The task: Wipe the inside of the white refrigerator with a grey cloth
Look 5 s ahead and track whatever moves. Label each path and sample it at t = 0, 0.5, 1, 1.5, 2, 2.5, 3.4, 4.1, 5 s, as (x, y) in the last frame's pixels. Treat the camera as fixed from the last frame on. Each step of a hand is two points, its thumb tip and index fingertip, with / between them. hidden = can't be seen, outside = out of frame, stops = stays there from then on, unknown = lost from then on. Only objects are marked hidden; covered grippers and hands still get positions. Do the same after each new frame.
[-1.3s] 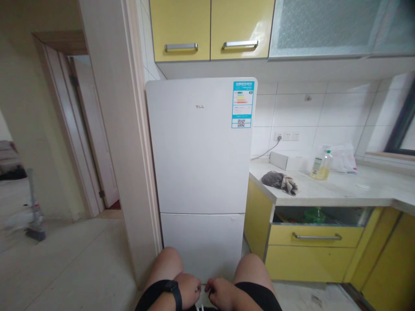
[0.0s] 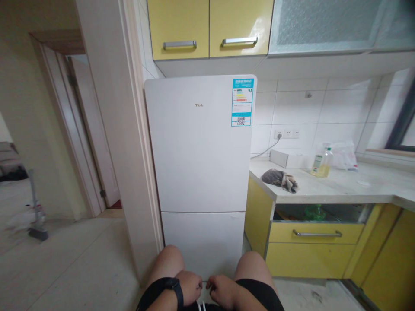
right hand: (215, 296)/(206, 289) (207, 296)/(207, 289) (212, 296)/(206, 289) (205, 296)/(207, 291) (205, 297)/(207, 292) unknown

